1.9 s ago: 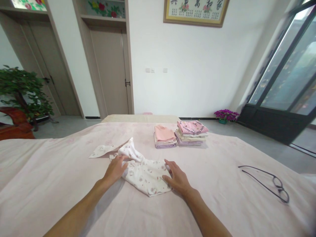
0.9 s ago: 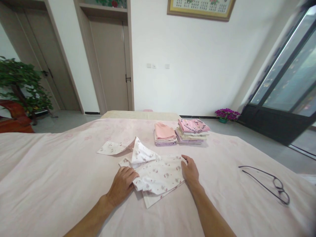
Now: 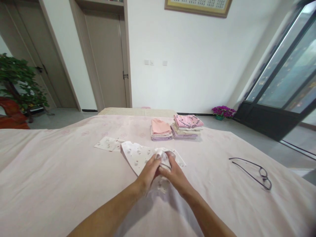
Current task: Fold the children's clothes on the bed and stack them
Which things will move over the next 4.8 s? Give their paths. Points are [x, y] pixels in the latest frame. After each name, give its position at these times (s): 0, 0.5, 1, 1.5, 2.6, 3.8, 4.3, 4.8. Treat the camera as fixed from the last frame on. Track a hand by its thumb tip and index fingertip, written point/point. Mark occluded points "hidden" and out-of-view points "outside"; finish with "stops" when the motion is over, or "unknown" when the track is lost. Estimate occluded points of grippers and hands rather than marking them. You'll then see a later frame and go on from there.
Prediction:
white patterned children's pants: [145, 158] [178, 182] [187, 183] [169, 162] [166, 164] [165, 178] [169, 177] [168, 179]
left hand: [162, 157]/[165, 154] [144, 152]/[145, 152] [162, 160]/[162, 159] [121, 144]/[125, 147] [122, 139]/[120, 140] [114, 144]/[112, 145] [120, 133]/[119, 133] unknown
right hand: [161, 166]/[161, 154] [222, 168]/[211, 161] [226, 165]/[213, 158] [204, 160]/[197, 159] [202, 157]/[199, 157] [203, 156]/[203, 160] [197, 151]/[198, 147] [197, 153]/[200, 151]

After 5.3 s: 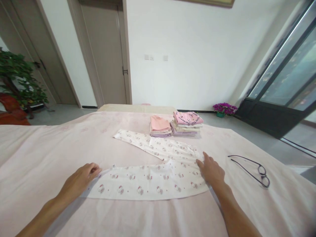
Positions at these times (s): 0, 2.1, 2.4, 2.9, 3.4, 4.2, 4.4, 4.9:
white patterned children's pants: [158, 172] [158, 167] [158, 167] [158, 167] [158, 167] [161, 168] stops
left hand: [100, 170]/[97, 172] [90, 172]/[88, 166] [90, 171]/[88, 166] [89, 171]/[89, 165] [91, 174]/[93, 165] [113, 137]/[112, 136] unknown
right hand: [200, 159]/[204, 153] [184, 166]/[183, 157] [185, 165]/[183, 157] [184, 164]/[184, 157] [187, 163]/[186, 157] [199, 153]/[201, 151] [197, 154]/[199, 151] [198, 153]/[199, 153]

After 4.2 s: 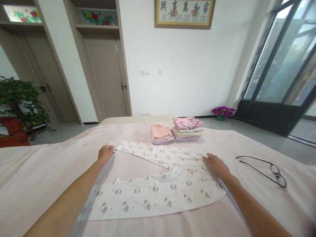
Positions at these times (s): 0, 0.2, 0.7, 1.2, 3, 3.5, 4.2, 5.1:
white patterned children's pants: [167, 179] [169, 178] [169, 178] [157, 185] [150, 165] [150, 165] [150, 165] [146, 166]
right hand: [204, 157]/[206, 156] [203, 159]/[204, 156] [204, 157]/[205, 158] [210, 171]/[211, 168] [196, 150]/[197, 148] [173, 175]/[173, 177] [178, 175]/[175, 176] [200, 168]/[195, 166]

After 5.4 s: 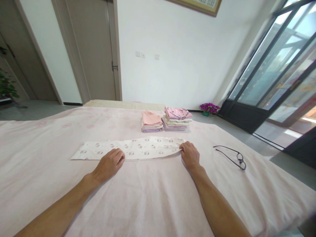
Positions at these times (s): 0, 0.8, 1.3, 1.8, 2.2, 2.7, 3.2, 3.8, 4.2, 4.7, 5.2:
white patterned children's pants: [134, 149] [135, 148] [135, 148] [139, 148] [137, 148] [137, 149] [137, 148] [139, 148] [139, 151] [142, 149] [142, 151]
left hand: [124, 158]/[123, 160] [123, 158]/[123, 160] [123, 158]/[123, 160] [116, 150]/[116, 154] [81, 146]/[77, 148] [80, 143]/[78, 144] [88, 146]/[91, 142] [128, 145]/[125, 150] [147, 138]/[145, 137] [149, 145]/[148, 148] [156, 138]/[153, 144]
right hand: [184, 150]/[180, 149] [185, 151]/[181, 151] [182, 152]/[177, 151] [178, 157]/[173, 156] [177, 156]/[174, 156] [177, 156]/[174, 155] [177, 156]/[172, 155] [173, 152]/[168, 150] [176, 147]/[173, 145] [179, 145]/[176, 140] [178, 146]/[175, 142]

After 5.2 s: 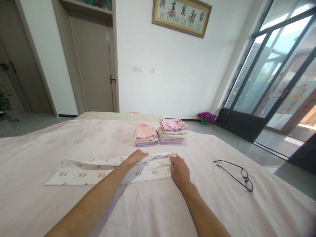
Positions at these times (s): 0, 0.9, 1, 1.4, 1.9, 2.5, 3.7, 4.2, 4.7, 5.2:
white patterned children's pants: [131, 171] [123, 167] [123, 167] [123, 167] [123, 167] [123, 167] [122, 170] [121, 170] [121, 170] [128, 168]
left hand: [148, 154]/[145, 162] [153, 161]/[155, 156] [155, 166]/[157, 156] [144, 169]/[146, 158] [93, 168]/[93, 158] [70, 165]/[73, 161] [111, 182]/[111, 185] [109, 184]/[111, 187] [110, 185]/[112, 187] [92, 164]/[95, 163]
right hand: [174, 163]/[170, 158] [168, 165]/[166, 157] [167, 165]/[168, 157] [167, 165]/[168, 157] [168, 165]/[168, 157] [178, 164]/[174, 160] [161, 178]/[158, 180] [166, 178]/[162, 180] [180, 174]/[175, 173] [177, 174]/[172, 173]

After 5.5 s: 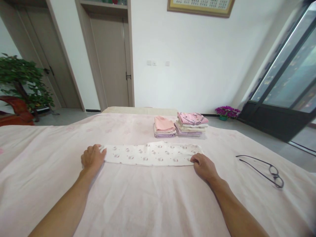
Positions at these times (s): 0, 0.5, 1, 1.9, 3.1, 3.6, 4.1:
white patterned children's pants: [152, 154] [152, 155] [152, 154] [161, 154] [164, 152] [165, 155] [169, 151]
left hand: [106, 148]/[101, 147] [107, 150]/[102, 151] [112, 146]/[109, 145] [142, 161]/[143, 162] [136, 155]/[138, 151] [140, 157]/[138, 143] [147, 162]/[154, 153]
right hand: [198, 163]/[192, 162] [198, 163]/[193, 162] [197, 162]/[191, 161] [178, 167]/[172, 166] [142, 156]/[145, 150] [151, 140]/[152, 133] [188, 142]/[187, 136]

